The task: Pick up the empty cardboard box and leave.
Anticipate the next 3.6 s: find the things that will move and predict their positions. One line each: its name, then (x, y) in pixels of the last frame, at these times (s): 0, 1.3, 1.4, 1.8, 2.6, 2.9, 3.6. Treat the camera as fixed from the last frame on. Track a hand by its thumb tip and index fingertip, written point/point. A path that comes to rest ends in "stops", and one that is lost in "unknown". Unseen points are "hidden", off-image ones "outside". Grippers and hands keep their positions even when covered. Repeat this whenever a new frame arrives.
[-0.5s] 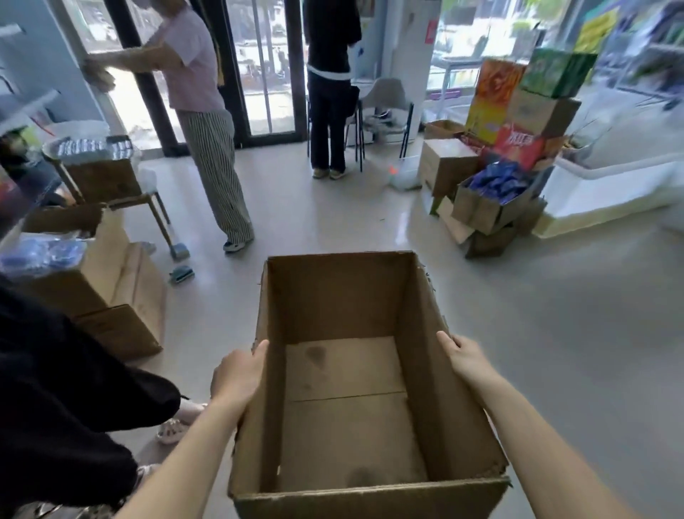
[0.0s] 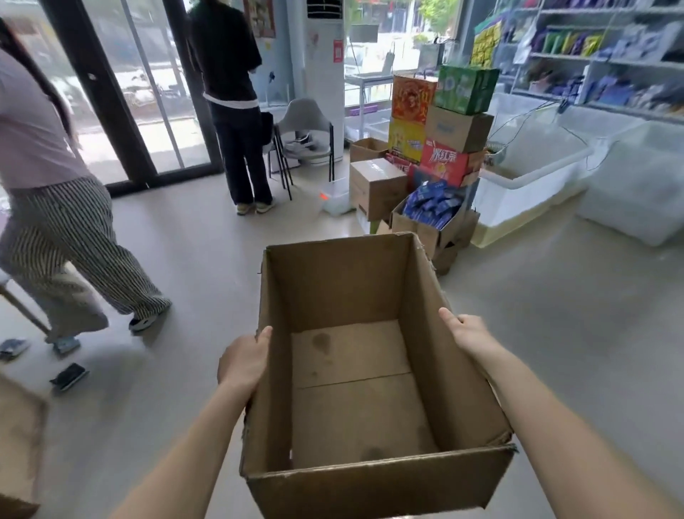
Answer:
empty open brown cardboard box: (358, 358) (354, 196) (352, 197) (353, 211) (349, 238) stops
left hand: (265, 324)/(264, 354) (317, 192)/(316, 204) (318, 194)/(317, 205) (326, 213)/(327, 222) (327, 247)/(330, 253) (329, 250)/(330, 258) (329, 242)/(332, 247)
right hand: (440, 309)/(447, 337) (382, 180)/(384, 189) (380, 183)/(382, 192) (376, 200)/(378, 207) (369, 228)/(372, 234) (371, 233)/(373, 238) (369, 231)/(374, 231)

